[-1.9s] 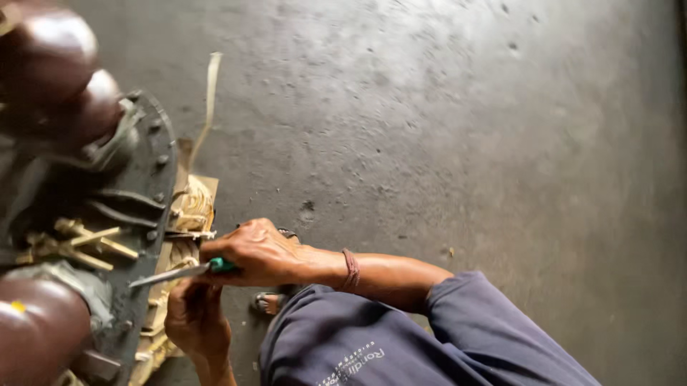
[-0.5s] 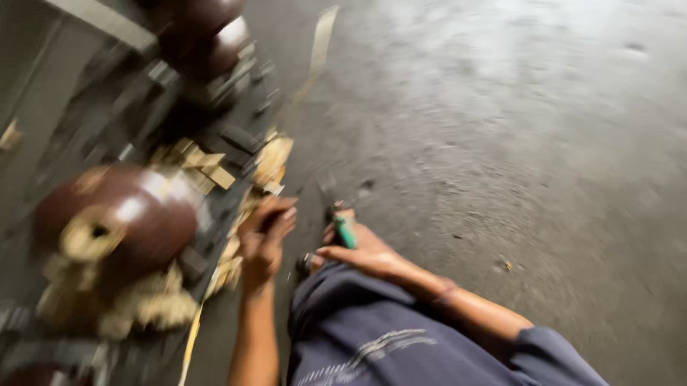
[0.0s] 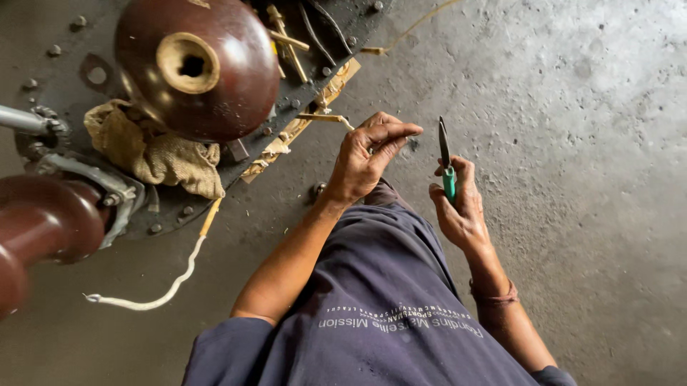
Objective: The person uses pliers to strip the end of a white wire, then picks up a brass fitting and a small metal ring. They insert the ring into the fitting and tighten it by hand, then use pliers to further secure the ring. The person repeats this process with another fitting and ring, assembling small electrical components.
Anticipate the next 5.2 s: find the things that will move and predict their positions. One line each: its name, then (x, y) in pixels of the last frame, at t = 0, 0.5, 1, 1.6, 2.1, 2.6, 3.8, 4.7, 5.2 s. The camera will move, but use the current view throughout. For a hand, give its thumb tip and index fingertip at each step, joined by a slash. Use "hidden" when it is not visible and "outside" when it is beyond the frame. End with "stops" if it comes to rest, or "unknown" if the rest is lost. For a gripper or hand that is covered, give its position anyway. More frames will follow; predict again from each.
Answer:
green-handled needle-nose pliers: (448, 169) (434, 180) (430, 184) (430, 200) (429, 199) (408, 192) (426, 200) (423, 201) (443, 141)
short white wire with yellow sleeve: (346, 122) (348, 125) (345, 128) (347, 126) (353, 125) (360, 132) (346, 134) (341, 131) (340, 126)
left hand: (406, 138)/(419, 129) (404, 148)/(415, 140) (399, 154)/(411, 142) (395, 168)/(408, 156) (390, 168)/(407, 158) (375, 176)/(390, 166) (398, 182)/(407, 168) (400, 175)/(405, 164) (410, 133)/(415, 118)
right hand: (437, 188)/(448, 163) (430, 192)/(438, 172) (419, 192)/(429, 178) (426, 214)/(420, 194) (424, 212)/(426, 186) (412, 210)/(410, 186) (410, 197)/(418, 189) (408, 217)/(408, 204) (435, 130)/(449, 128)

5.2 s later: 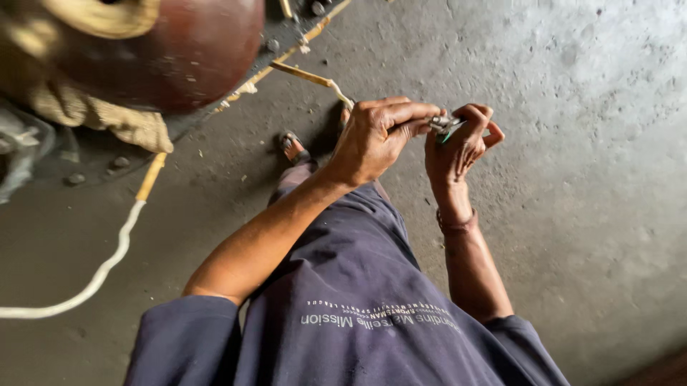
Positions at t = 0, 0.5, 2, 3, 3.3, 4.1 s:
green-handled needle-nose pliers: (449, 129) (392, 153) (409, 38) (392, 66) (373, 76) (449, 32)
short white wire with yellow sleeve: (343, 99) (322, 91) (331, 76) (332, 87) (326, 97) (285, 117)
left hand: (427, 124)/(437, 107) (308, 66)/(320, 55) (328, 8)/outside (336, 39)/(344, 11) (325, 55)/(328, 47) outside
right hand: (442, 115)/(459, 115) (379, 162)/(376, 163) (393, 56)/(392, 58) (380, 89)/(385, 69) (373, 98)/(382, 72) outside

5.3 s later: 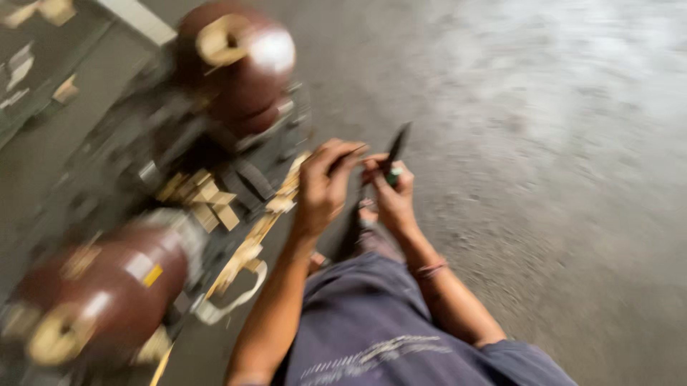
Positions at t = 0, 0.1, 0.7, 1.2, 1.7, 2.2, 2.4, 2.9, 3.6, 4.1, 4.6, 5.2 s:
green-handled needle-nose pliers: (391, 166) (372, 175) (377, 175) (409, 199) (422, 186) (416, 189) (419, 190) (423, 214) (435, 225) (437, 233) (435, 237) (440, 247)
long cream wire with yellow sleeve: (356, 160) (330, 168) (324, 172) (304, 203) (309, 193) (310, 184) (311, 183) (319, 184) (330, 186) (332, 191) (333, 197) (342, 202)
left hand: (351, 158)/(357, 151) (346, 172)/(352, 171) (332, 180)/(337, 173) (359, 167)/(369, 152) (369, 168)/(387, 156) (376, 166)/(390, 154) (376, 168)/(390, 155) (388, 192)/(397, 174) (404, 198)/(414, 185) (402, 210)/(409, 196) (408, 216)/(413, 203) (416, 224)/(423, 211)
right hand: (363, 171)/(358, 164) (357, 185)/(360, 164) (363, 180)/(355, 172) (386, 225)/(394, 228) (411, 203)/(414, 181) (412, 205)/(414, 180) (412, 201)/(412, 184) (430, 247)/(415, 230) (435, 246)/(423, 227) (430, 236)/(436, 228) (427, 254)/(422, 245) (424, 245)/(432, 246)

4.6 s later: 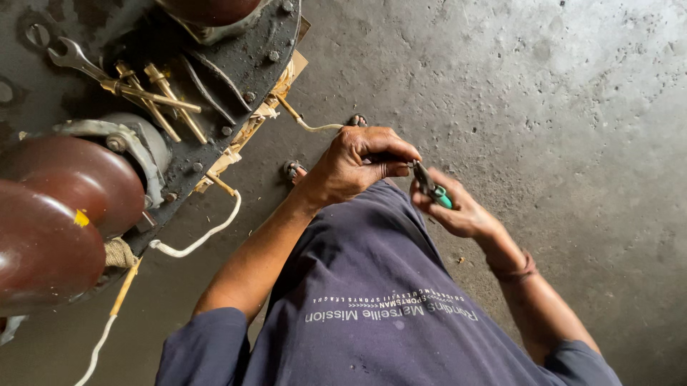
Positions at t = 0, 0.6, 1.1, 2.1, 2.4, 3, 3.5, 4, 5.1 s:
green-handled needle-nose pliers: (432, 190) (433, 198) (434, 200) (434, 186) (452, 116) (397, 162) (394, 162) (400, 162) (409, 154)
long cream wire with yellow sleeve: (322, 128) (333, 133) (331, 139) (327, 144) (336, 123) (269, 145) (273, 153) (279, 149) (283, 143)
left hand: (409, 171)/(418, 158) (415, 180)/(427, 166) (414, 184)/(424, 170) (418, 170)/(420, 159) (428, 119)/(427, 104) (330, 139)/(338, 122) (349, 146)/(354, 131) (356, 139)/(358, 127) (362, 127)/(366, 122)
right hand: (419, 207)/(415, 196) (416, 194)/(425, 195) (420, 194)/(426, 190) (420, 190)/(429, 172) (444, 123)/(453, 117) (380, 189)/(379, 184) (387, 183)/(383, 157) (398, 184)/(401, 178) (403, 175)/(408, 165)

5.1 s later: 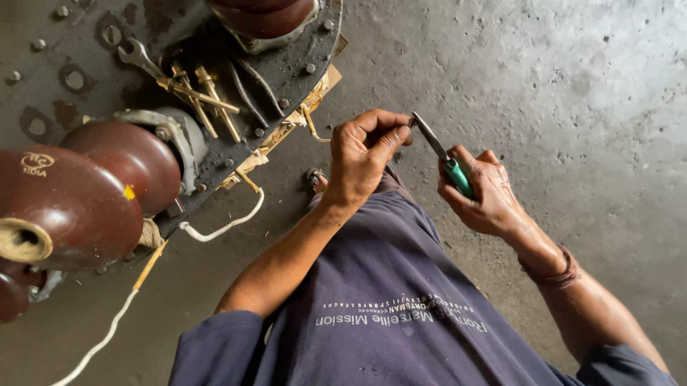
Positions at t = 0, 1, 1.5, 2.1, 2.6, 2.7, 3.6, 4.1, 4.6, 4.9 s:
green-handled needle-nose pliers: (449, 164) (283, 66) (279, 53) (278, 75) stops
dark steel combination pliers: (251, 86) (251, 86) (251, 86) (251, 86) (251, 86) (251, 86) hidden hidden (400, 147) (392, 194)
long cream wire with yellow sleeve: (322, 139) (299, 172) (349, 133) stops
brass threaded stud fitting: (199, 95) hidden hidden (440, 118) (472, 141) (458, 137) (280, 231) (291, 220) (306, 224) (340, 238)
left hand: (406, 129)/(410, 124) (368, 190)/(367, 174) (325, 215)/(325, 200) (398, 134)/(398, 110) (449, 128)/(458, 116) (437, 134)/(450, 112) (281, 230)/(280, 217) (299, 223)/(293, 205) (316, 226)/(299, 214) (365, 221)/(340, 207)
right hand: (441, 185)/(447, 175) (280, 82)/(263, 48) (224, 90)/(226, 76) (473, 121)/(478, 146) (502, 137)/(496, 170) (476, 131)/(479, 165) (234, 84)/(234, 35) (217, 71)/(205, 91) (373, 160)/(382, 169) (388, 201)/(378, 198)

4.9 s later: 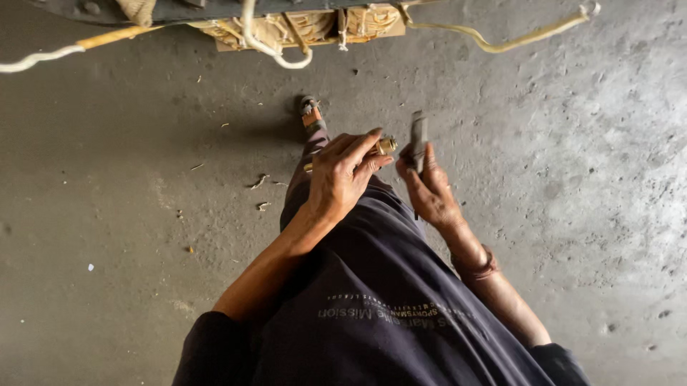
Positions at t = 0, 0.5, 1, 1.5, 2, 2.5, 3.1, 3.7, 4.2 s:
dark steel combination pliers: (416, 155) (414, 167) (406, 163) (376, 108) (369, 132) (349, 144) (362, 149) (384, 109) outside
brass threaded stud fitting: (354, 155) (364, 161) (365, 147) (319, 136) (298, 113) (315, 114) (298, 120) (305, 161) (293, 141)
left hand: (389, 158)/(378, 126) (405, 162)/(401, 134) (393, 150)/(384, 145) (330, 127)/(340, 126) (334, 104)/(324, 76) (325, 128)/(325, 108) (306, 101)/(310, 118) (311, 129)/(327, 132) (288, 109)/(307, 100)
right hand: (407, 159)/(401, 150) (401, 179)/(399, 169) (395, 172)/(399, 170) (360, 99)/(360, 119) (366, 159)/(370, 138) (346, 173)/(361, 153) (358, 178)/(369, 160) (370, 119)/(376, 110) (354, 42)/(349, 42)

